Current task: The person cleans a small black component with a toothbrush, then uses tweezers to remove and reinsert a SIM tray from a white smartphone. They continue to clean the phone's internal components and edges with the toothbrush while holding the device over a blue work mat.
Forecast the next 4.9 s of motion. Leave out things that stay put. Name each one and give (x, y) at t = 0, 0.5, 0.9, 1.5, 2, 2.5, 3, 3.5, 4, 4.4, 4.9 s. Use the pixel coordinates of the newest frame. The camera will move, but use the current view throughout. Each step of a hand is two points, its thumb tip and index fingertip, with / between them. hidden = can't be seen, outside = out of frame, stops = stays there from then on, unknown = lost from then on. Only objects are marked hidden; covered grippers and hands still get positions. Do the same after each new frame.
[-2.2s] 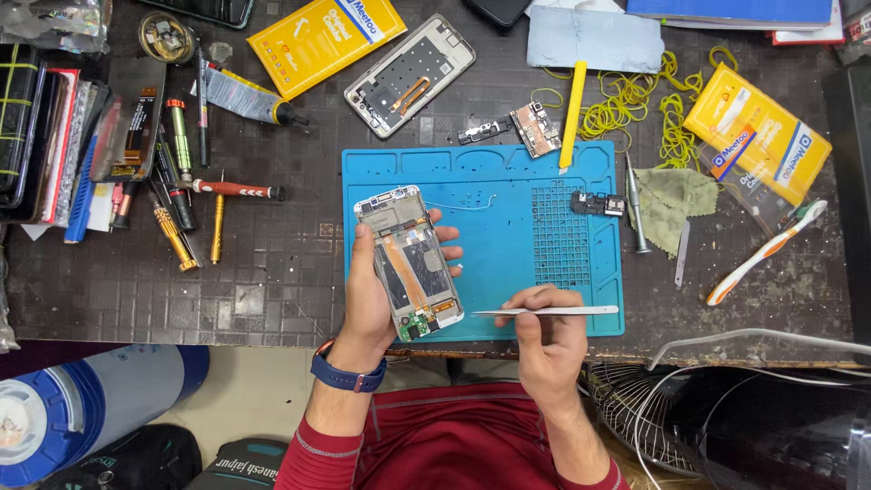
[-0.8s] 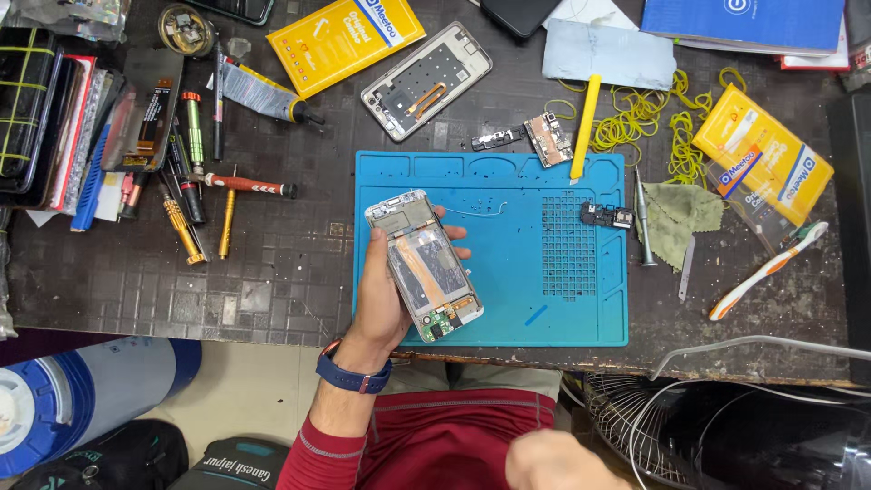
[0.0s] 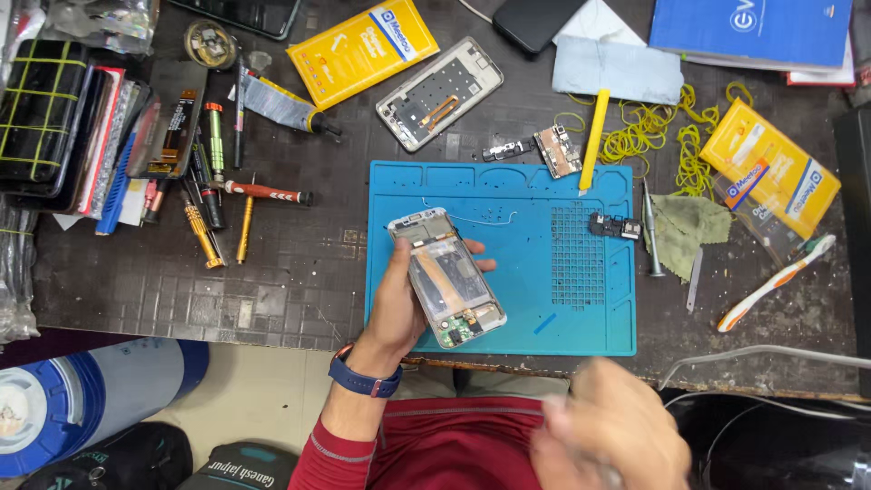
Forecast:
opened white smartphone: (446, 278) (475, 291) (540, 318) (517, 320) (499, 299) (518, 317) (517, 315) (512, 309) (493, 292) (491, 291) (535, 288)
metal tweezers: hidden (546, 382) (640, 363) (600, 319) (636, 335) (713, 384) (687, 373) (646, 392) (609, 373) (615, 366) (642, 339)
left hand: (398, 234)/(459, 226) (426, 252)/(480, 248) (477, 305)/(459, 273) (509, 360)/(525, 284) (536, 347)/(502, 280) (554, 335)/(518, 300) (549, 329)/(512, 298) (545, 320)/(505, 292) (529, 300)/(486, 276) (528, 297)/(482, 276) (548, 325)/(527, 273)
right hand: (533, 400)/(555, 365) (514, 342)/(532, 329) (595, 343)/(599, 318) (561, 311)/(543, 285) (635, 348)/(608, 319) (634, 367)/(647, 345) (597, 340)/(637, 334) (565, 340)/(614, 338) (545, 330)/(587, 324) (555, 328)/(595, 324) (586, 307)/(623, 307)

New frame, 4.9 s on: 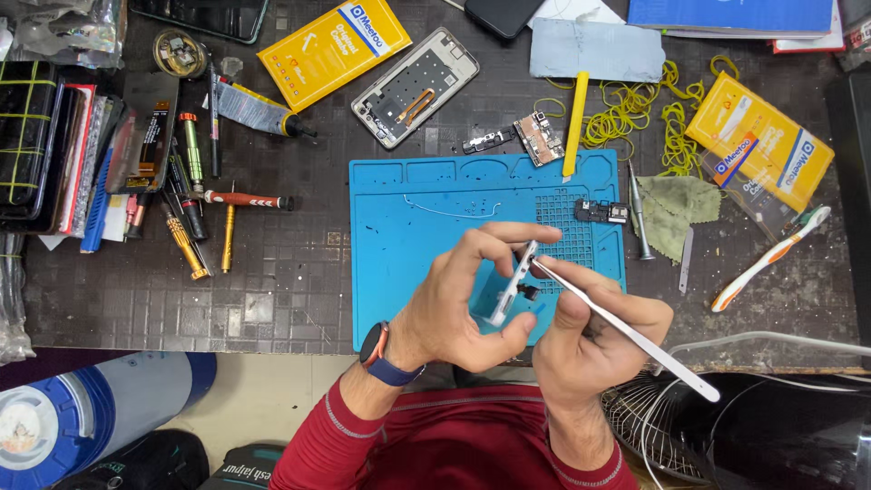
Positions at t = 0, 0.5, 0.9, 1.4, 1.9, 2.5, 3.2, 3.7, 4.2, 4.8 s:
opened white smartphone: (513, 283) (518, 305) (513, 305) (513, 302) (514, 299) (516, 298) (516, 298) (518, 297) (507, 281) (485, 298)
metal tweezers: (625, 328) (627, 341) (621, 338) (614, 316) (612, 309) (611, 307) (609, 307) (612, 309) (605, 301) (654, 246)
left hand: (530, 320)/(503, 269) (536, 353)/(505, 286) (531, 352)/(504, 287) (529, 351)/(506, 286) (529, 349)/(512, 283) (533, 348)/(509, 281) (530, 349)/(503, 281) (531, 351)/(509, 280) (521, 321)/(504, 265) (522, 261)/(542, 261)
right hand: (566, 300)/(606, 296) (566, 316)/(605, 306) (558, 309)/(598, 301) (563, 302)/(589, 295) (566, 301)/(592, 288) (574, 303)/(593, 288) (574, 306)/(588, 290) (570, 301)/(587, 290) (577, 298)/(588, 282) (599, 257)/(594, 240)

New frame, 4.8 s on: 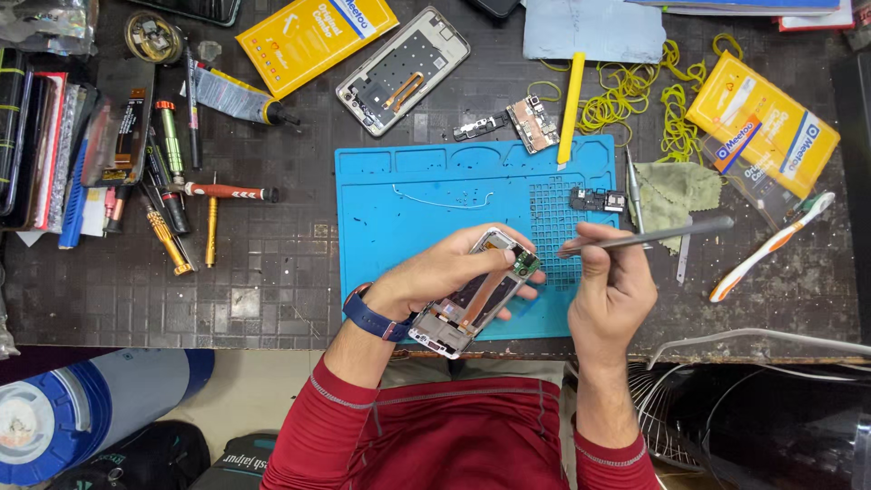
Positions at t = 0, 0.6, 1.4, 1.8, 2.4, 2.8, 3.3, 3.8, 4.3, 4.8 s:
opened white smartphone: (472, 293) (474, 291) (475, 292) (475, 292) (474, 293) (475, 293) (476, 293) (477, 293) (458, 284) (475, 340)
metal tweezers: (646, 237) (599, 218) (587, 224) (609, 243) (611, 234) (609, 235) (620, 243) (623, 246) (658, 259) (652, 255)
left hand: (510, 254)/(531, 253) (514, 254)/(530, 252) (514, 255)/(529, 248) (514, 256)/(531, 251) (515, 256)/(531, 247) (514, 255)/(530, 247) (514, 256)/(531, 248) (518, 256)/(538, 251) (419, 301)/(522, 268) (424, 414)/(535, 353)
right hand: (589, 249)/(585, 231) (561, 236)/(556, 222) (550, 236)/(548, 226) (560, 240)/(564, 232) (567, 244)/(572, 225) (565, 247)/(566, 230) (573, 245)/(575, 236) (577, 247)/(585, 235) (604, 248)/(623, 235) (599, 246)/(614, 237)

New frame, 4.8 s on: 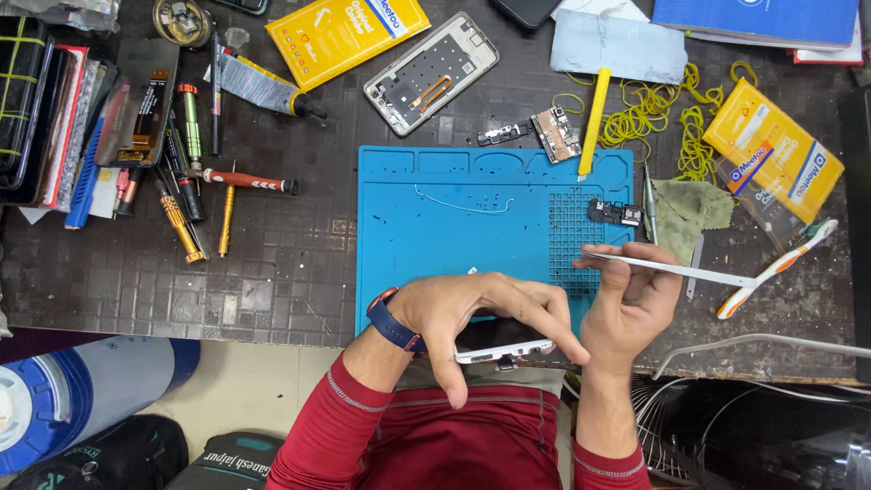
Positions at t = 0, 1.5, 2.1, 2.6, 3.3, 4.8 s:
opened white smartphone: (501, 342) (495, 323) (491, 324) (494, 327) (489, 326) (495, 283)
metal tweezers: (670, 268) (686, 377) (660, 381) (628, 377) (640, 359) (610, 299)
left hand: (449, 413)/(559, 357) (433, 393)/(558, 327) (433, 392)/(555, 325) (438, 390)/(554, 322) (439, 388)/(548, 329) (493, 347)/(522, 253)
right hand: (618, 257)/(632, 248) (617, 380)/(597, 350) (585, 351)/(611, 319) (552, 341)/(559, 321) (546, 338)/(560, 320) (558, 280)/(588, 269)

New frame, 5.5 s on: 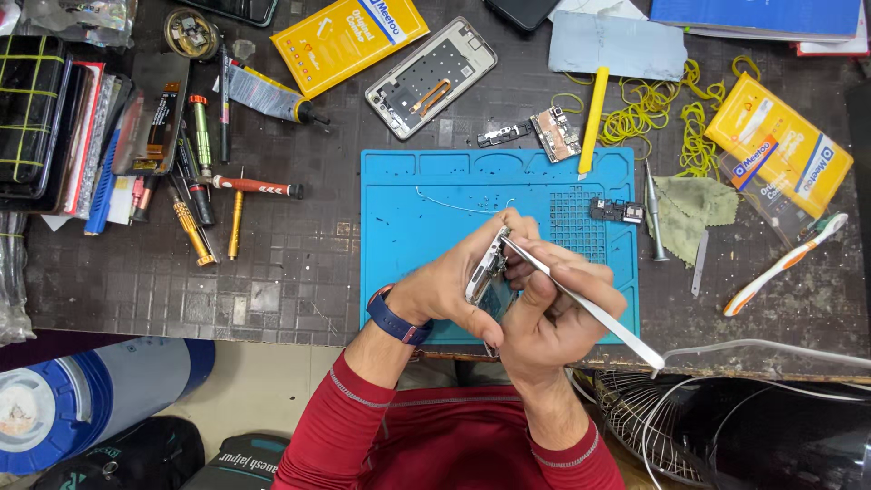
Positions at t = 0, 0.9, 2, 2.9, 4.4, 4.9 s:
opened white smartphone: (490, 279) (485, 278) (482, 277) (488, 291) (476, 292) (478, 282)
metal tweezers: (582, 302) (572, 305) (573, 294) (611, 271) (785, 226) (785, 226)
white and orange toothbrush: (785, 263) (785, 263) (785, 263) (785, 263) (815, 284) (522, 364)
left hand: (494, 344)/(513, 256) (490, 349)/(509, 261) (492, 348)/(504, 259) (491, 350)/(496, 264) (488, 313)/(507, 271) (489, 313)/(496, 269)
right hand: (535, 278)/(566, 266) (528, 283)/(560, 272) (528, 277)/(557, 264) (571, 264)/(585, 244) (795, 308)/(810, 292) (531, 371)/(526, 333)

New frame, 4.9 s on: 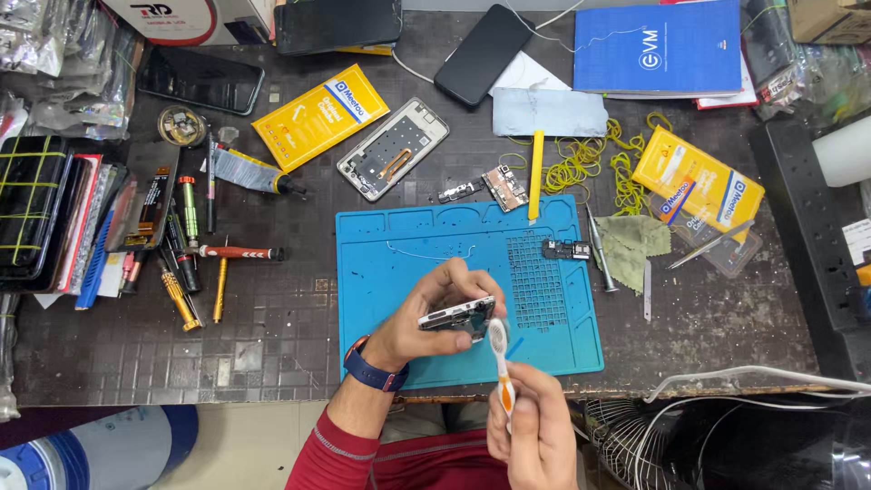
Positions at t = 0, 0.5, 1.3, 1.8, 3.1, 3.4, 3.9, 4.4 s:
white and orange toothbrush: (506, 392) (493, 358) (492, 363) (514, 369) (500, 368) (497, 350) (507, 369) (502, 358)
right hand: (518, 401)/(509, 365) (510, 371)/(495, 340) (506, 377)/(503, 343) (509, 387)/(514, 354) (512, 380)/(499, 339) (504, 370)/(501, 332) (508, 382)/(514, 340) (502, 376)/(509, 334)

